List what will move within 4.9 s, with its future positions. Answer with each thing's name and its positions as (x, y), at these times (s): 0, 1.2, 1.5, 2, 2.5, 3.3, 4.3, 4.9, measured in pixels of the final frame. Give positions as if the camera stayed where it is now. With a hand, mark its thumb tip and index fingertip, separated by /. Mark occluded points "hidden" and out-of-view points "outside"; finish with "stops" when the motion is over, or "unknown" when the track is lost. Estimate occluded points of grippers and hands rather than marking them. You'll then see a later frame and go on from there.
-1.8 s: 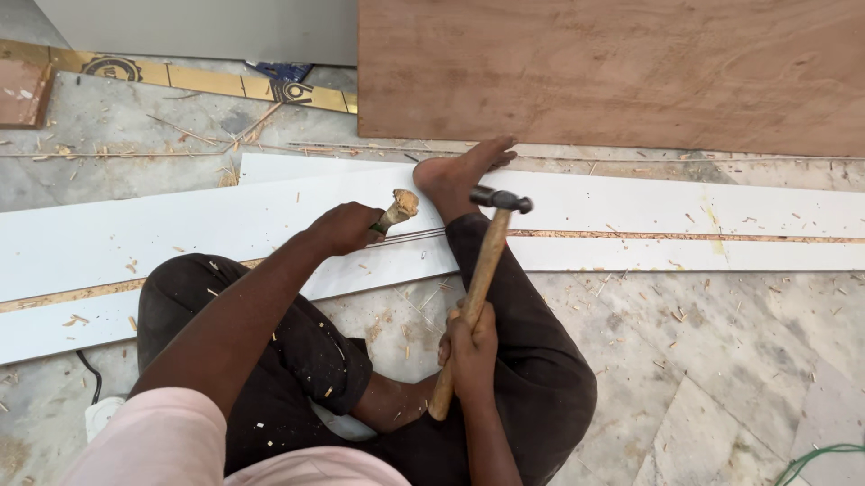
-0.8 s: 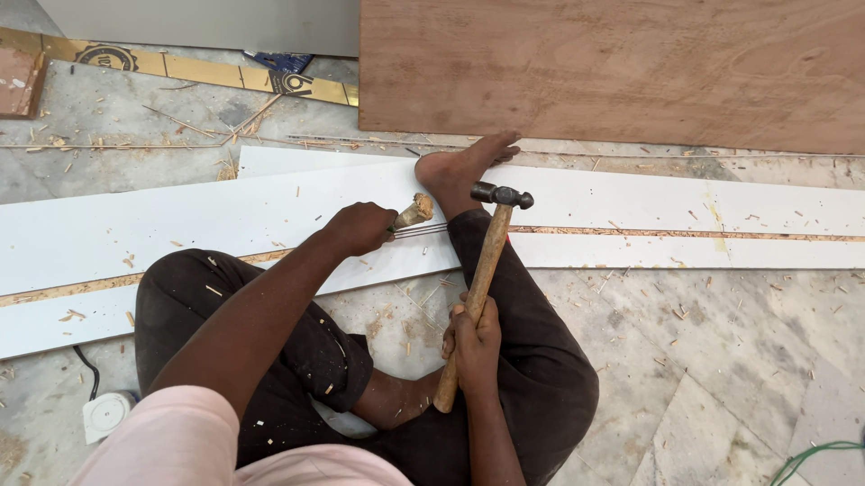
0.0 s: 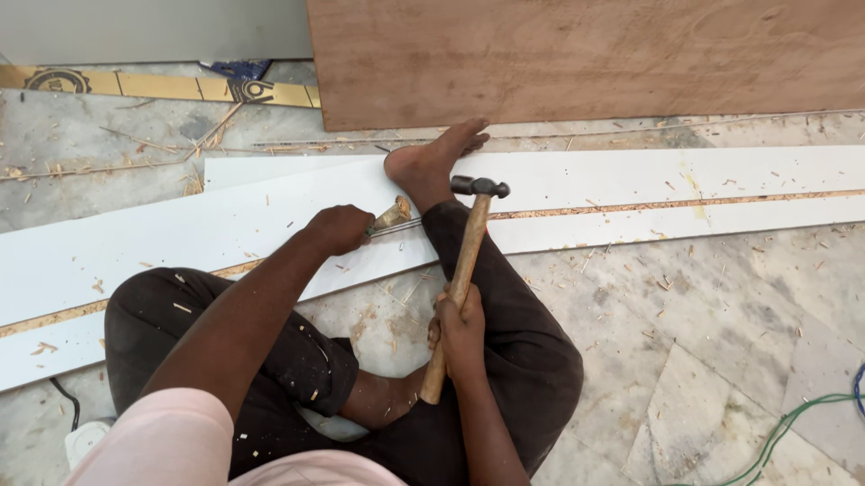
ball-peen hammer with wooden handle: (464, 270) (457, 274) (473, 269) (449, 280) (464, 277) (429, 283) (448, 273) (450, 273)
chisel with worn wooden handle: (376, 225) (366, 226) (370, 226) (370, 224) (361, 222) (360, 220) (344, 225) (357, 220)
left hand: (368, 241)/(366, 232) (363, 241)/(358, 234) (365, 241)/(360, 234) (363, 242)/(358, 233) (358, 239)/(354, 232) (361, 238)/(357, 232) (340, 242)/(336, 234) (360, 236)/(353, 228)

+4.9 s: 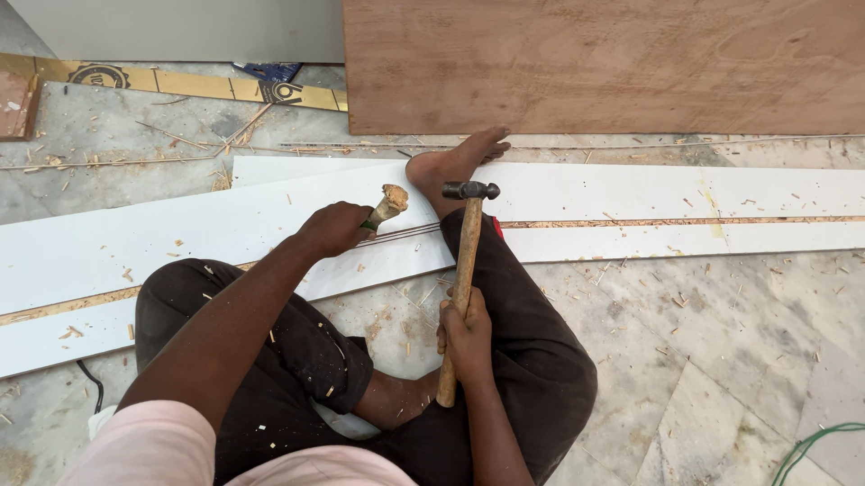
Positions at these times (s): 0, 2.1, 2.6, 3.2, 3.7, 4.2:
ball-peen hammer with wooden handle: (464, 277) hidden hidden hidden (429, 300) (435, 297)
chisel with worn wooden handle: (372, 220) hidden hidden hidden (369, 202) (372, 205)

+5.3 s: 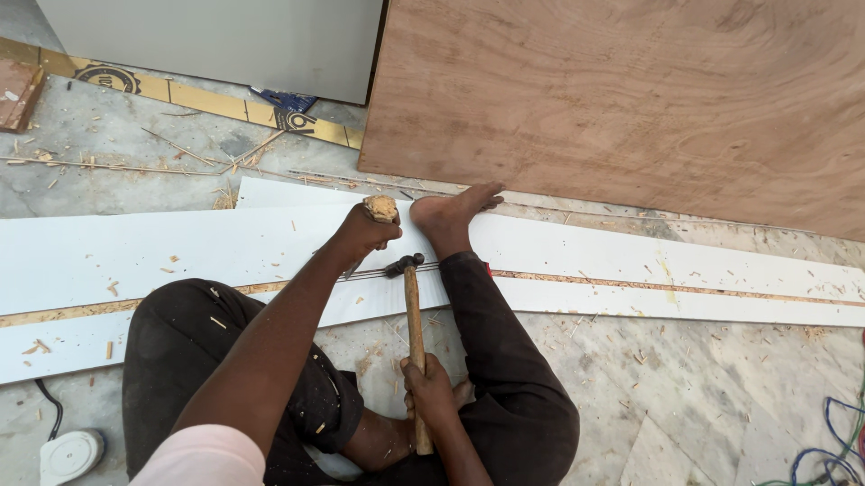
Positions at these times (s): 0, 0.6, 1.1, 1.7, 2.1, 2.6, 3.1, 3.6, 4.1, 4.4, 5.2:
ball-peen hammer with wooden handle: (415, 337) (415, 334) (464, 296) (691, 216) (463, 307) (455, 321) (470, 320) (469, 319) (461, 345) (451, 355) (450, 340)
chisel with worn wooden handle: (369, 231) (360, 241) (374, 244) (372, 242) (395, 254) (384, 238) (382, 243) (387, 252) (360, 221) (374, 241) (363, 241)
left hand: (401, 233)/(396, 230) (393, 251)/(386, 246) (401, 255)/(395, 245) (400, 252)/(393, 243) (412, 263)/(410, 240) (406, 254)/(405, 239) (405, 256)/(404, 238) (405, 262)/(404, 245) (377, 234)/(373, 215) (399, 251)/(393, 242) (390, 249)/(387, 242)
right hand: (403, 361)/(406, 370) (404, 357)/(405, 368) (453, 340)/(454, 336) (572, 352)/(574, 330) (464, 357)/(468, 346) (455, 351)/(455, 370) (464, 345)/(462, 351) (460, 354)/(457, 367) (454, 366)/(443, 384) (443, 371)/(434, 388) (442, 371)/(434, 388)

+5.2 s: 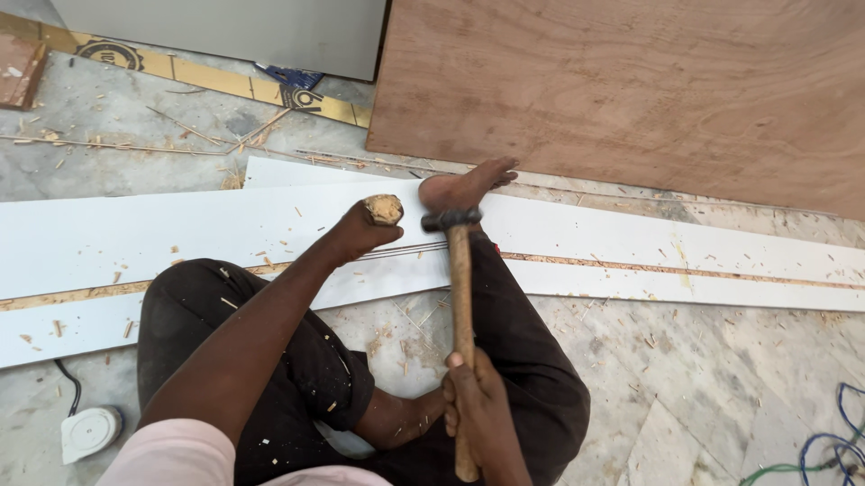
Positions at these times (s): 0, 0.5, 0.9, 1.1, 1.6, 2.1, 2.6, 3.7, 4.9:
ball-peen hammer with wooden handle: (462, 324) (479, 298) (474, 306) (489, 300) (480, 301) (485, 304) (496, 298) (492, 302) (461, 293)
chisel with worn wooden handle: (373, 225) (377, 231) (380, 222) (399, 221) (417, 229) (415, 234) (419, 237) (413, 237) (394, 220)
left hand: (401, 234)/(396, 226) (402, 241)/(399, 228) (407, 234)/(399, 227) (420, 233)/(410, 224) (434, 244)/(429, 223) (431, 251)/(429, 228) (429, 256)/(428, 232) (426, 254)/(423, 228) (414, 223)/(410, 206)
right hand: (456, 356)/(447, 372) (473, 339)/(471, 350) (470, 338)/(467, 357) (484, 331)/(473, 347) (478, 320)/(469, 339) (483, 318)/(472, 337) (482, 317)/(474, 335) (484, 319)/(475, 338) (456, 318)/(447, 339)

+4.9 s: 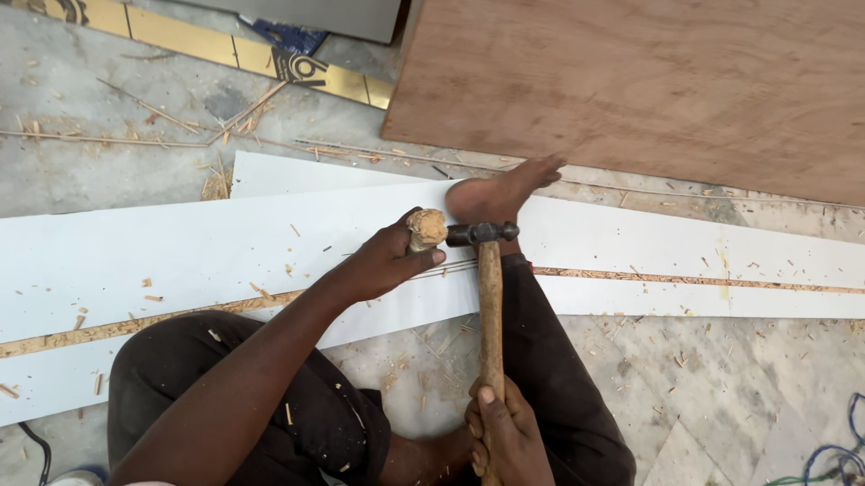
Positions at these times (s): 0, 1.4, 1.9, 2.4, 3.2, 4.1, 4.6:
ball-peen hammer with wooden handle: (491, 344) (452, 386) (451, 398) (449, 402) (456, 408) (497, 408) (510, 393)
chisel with worn wooden handle: (415, 243) (409, 243) (422, 257) (426, 262) (411, 245) (409, 259) (418, 253)
left hand: (442, 255)/(435, 222) (425, 257)/(435, 240) (445, 269)/(451, 234) (446, 277)/(453, 257) (455, 262)/(443, 252) (451, 281)/(438, 270) (456, 275)/(443, 262)
right hand: (484, 380)/(468, 397) (432, 425)/(435, 438) (429, 440)/(431, 451) (430, 443)/(430, 453) (433, 447)/(434, 458) (474, 450)/(467, 441) (492, 449)/(490, 437)

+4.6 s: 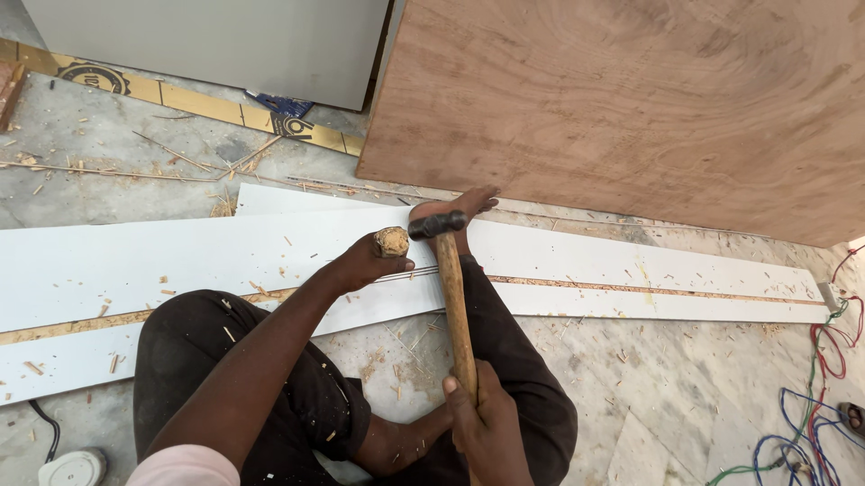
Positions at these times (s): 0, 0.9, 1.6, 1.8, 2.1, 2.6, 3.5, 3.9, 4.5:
ball-peen hammer with wooden handle: (459, 336) (480, 338) (571, 292) (473, 331) (549, 302) (540, 305) (538, 313) (497, 364) (449, 368)
chisel with worn wooden handle: (381, 254) (381, 256) (389, 254) (392, 256) (394, 259) (403, 253) (411, 253) (403, 229) (392, 250)
left hand: (414, 268)/(403, 261) (411, 264)/(402, 254) (415, 266)/(405, 257) (417, 270)/(410, 258) (417, 273)/(406, 264) (421, 269)/(414, 256) (427, 266)/(419, 255) (419, 243)/(407, 233) (417, 263)/(402, 262)
right hand: (449, 379)/(449, 377) (485, 368)/(492, 360) (535, 350)/(532, 361) (480, 362)/(482, 370) (505, 357)/(504, 364) (483, 357)/(482, 365) (516, 344)/(507, 354) (481, 384)/(474, 397) (439, 390)/(433, 403)

